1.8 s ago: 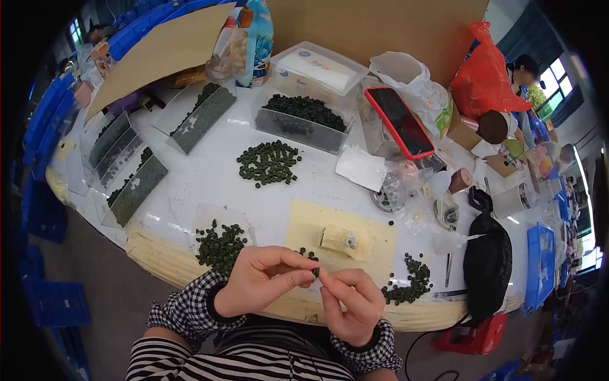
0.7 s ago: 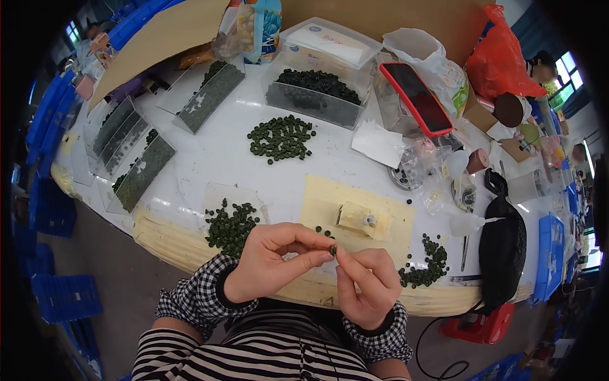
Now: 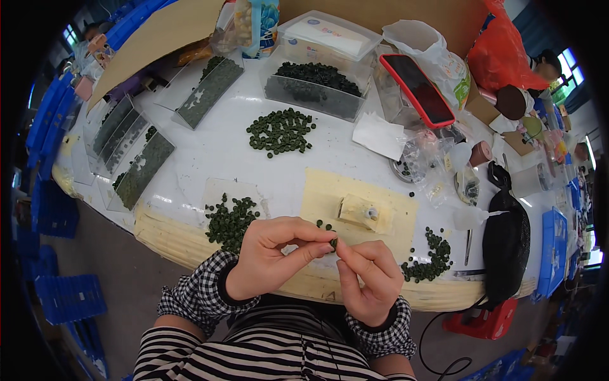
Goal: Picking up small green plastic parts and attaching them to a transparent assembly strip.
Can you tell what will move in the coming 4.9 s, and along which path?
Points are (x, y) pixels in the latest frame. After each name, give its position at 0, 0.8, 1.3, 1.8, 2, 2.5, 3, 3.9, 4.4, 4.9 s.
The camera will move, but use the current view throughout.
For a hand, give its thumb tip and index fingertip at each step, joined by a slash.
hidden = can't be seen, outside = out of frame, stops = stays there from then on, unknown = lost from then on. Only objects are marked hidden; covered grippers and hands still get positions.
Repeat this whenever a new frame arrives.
small green plastic button: (333, 244) (330, 246) (334, 241) (334, 241) (333, 242) (333, 241) (332, 242) (332, 237) stops
thin glue applicator needle: hidden hidden hidden hidden hidden hidden hidden (379, 215) (389, 221) (362, 237)
left hand: (323, 249)/(333, 235) (319, 254)/(330, 239) (323, 249)/(334, 234) (322, 247)/(331, 233) (320, 247)/(331, 236) (321, 250)/(331, 234) (317, 248)/(330, 235) (321, 243)/(329, 232) (317, 231)/(331, 227) (319, 235)/(334, 231)
right hand: (339, 259)/(340, 240) (338, 260)/(332, 246) (338, 258)/(341, 239) (337, 259)/(341, 239) (336, 260)/(337, 239) (337, 258)/(339, 239) (338, 260)/(335, 243) (349, 253)/(357, 233) (395, 228)/(401, 219) (370, 239)/(376, 231)

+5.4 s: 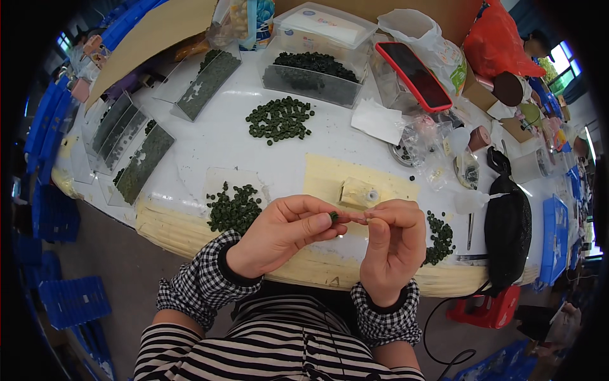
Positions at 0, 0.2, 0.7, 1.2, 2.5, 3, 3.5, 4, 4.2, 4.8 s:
small green plastic button: (333, 217) (332, 214) (332, 216) (332, 214) (331, 214) (312, 196) (315, 200) stops
thin glue applicator needle: (362, 217) (383, 207) (379, 198) stops
left hand: (321, 216)/(336, 212) (322, 217)/(334, 207) (320, 221)/(329, 203) (322, 222)/(330, 205) (318, 221)/(330, 207) (305, 199)/(310, 189) (280, 196)/(283, 188) (258, 206)/(257, 202) (259, 209)/(258, 202) (279, 209)/(281, 201)
right hand: (368, 218)/(375, 214) (392, 207)/(397, 209) (383, 198)/(391, 189) (338, 233)/(339, 210) (336, 233)/(335, 211) (370, 219)/(374, 203) (388, 253)/(392, 242) (368, 246)/(371, 241) (368, 248)/(372, 244) (365, 250)/(372, 238)

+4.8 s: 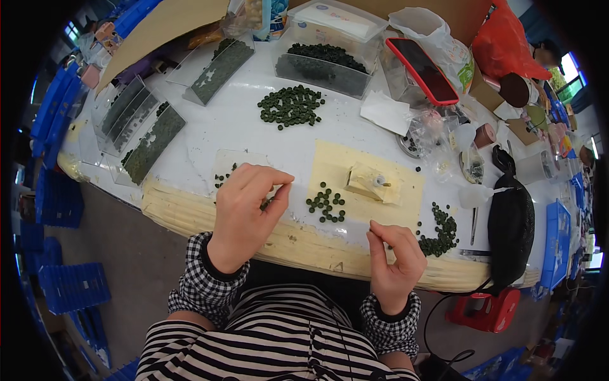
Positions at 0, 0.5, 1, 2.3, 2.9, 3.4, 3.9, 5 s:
small green plastic button base: (291, 180) (320, 195) (349, 210) (348, 210) (351, 218) stops
small green plastic disc cap: (371, 225) (363, 215) (362, 214) (352, 210) (354, 218) stops
left hand: (287, 190)/(289, 182) (342, 213)/(351, 203) (341, 215)/(353, 202) (338, 217)/(347, 202) (340, 224)/(349, 210) (338, 225)/(347, 211) (337, 227)/(347, 216) unknown
right hand: (370, 236)/(377, 223) (364, 223)/(362, 212) (363, 222)/(363, 212) (350, 227)/(354, 210) (349, 232)/(355, 214) stops

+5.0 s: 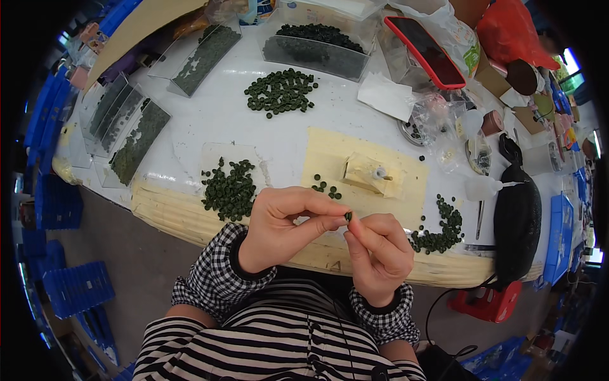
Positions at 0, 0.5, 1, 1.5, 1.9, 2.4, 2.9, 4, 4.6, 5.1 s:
thin glue applicator needle: (387, 177) (387, 177) (394, 178) (373, 205) (370, 203) (395, 176) (387, 177) stops
small green plastic button base: (346, 216) (345, 210) (334, 197) (336, 201) (337, 199) (336, 193) (337, 198) (339, 204) stops
small green plastic disc cap: (350, 216) (348, 210) (337, 197) (339, 201) (340, 199) (340, 193) (342, 198) (343, 204) stops
right hand: (344, 231)/(351, 213) (359, 223)/(369, 202) (400, 189)/(410, 182) (398, 212)/(392, 204) (386, 211)/(388, 205) (404, 178)/(412, 182) (358, 214)/(364, 196) (341, 225)/(346, 204) (344, 225)/(347, 203) (353, 222)/(360, 202)

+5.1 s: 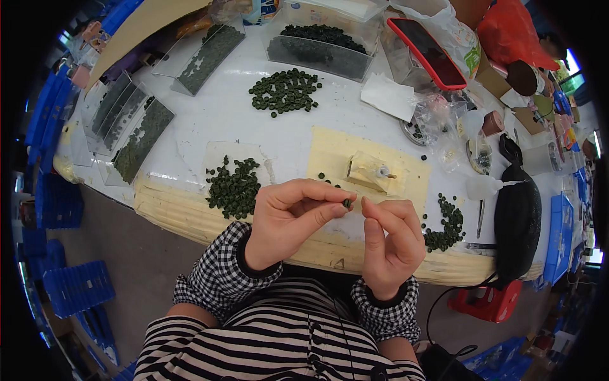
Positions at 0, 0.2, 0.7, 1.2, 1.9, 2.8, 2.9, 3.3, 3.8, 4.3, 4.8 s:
small green plastic button base: (345, 203) (347, 203) (346, 205) (347, 204) (346, 205) (320, 204) (319, 206) (319, 206) (319, 206) hidden hidden
small green plastic disc cap: (349, 203) (350, 203) (350, 204) (351, 204) (349, 205) (320, 205) (319, 205) (319, 205) (319, 205) hidden hidden
left hand: (335, 212)/(345, 194) (335, 210)/(346, 195) (335, 210)/(346, 195) (335, 210)/(347, 194) (335, 210)/(345, 197) (311, 211)/(315, 202) (302, 208)/(306, 198) (258, 172)/(259, 162) (257, 171)/(259, 166) (268, 215)/(277, 205) (281, 216)/(282, 212)

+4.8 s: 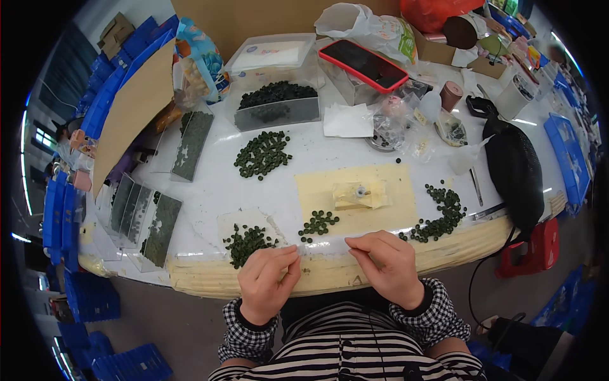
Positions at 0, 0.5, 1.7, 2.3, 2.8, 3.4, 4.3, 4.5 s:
left hand: (294, 257)/(292, 253) (322, 268)/(319, 258) (322, 251)/(332, 237) (339, 256)/(338, 239) (338, 255)/(338, 242) stops

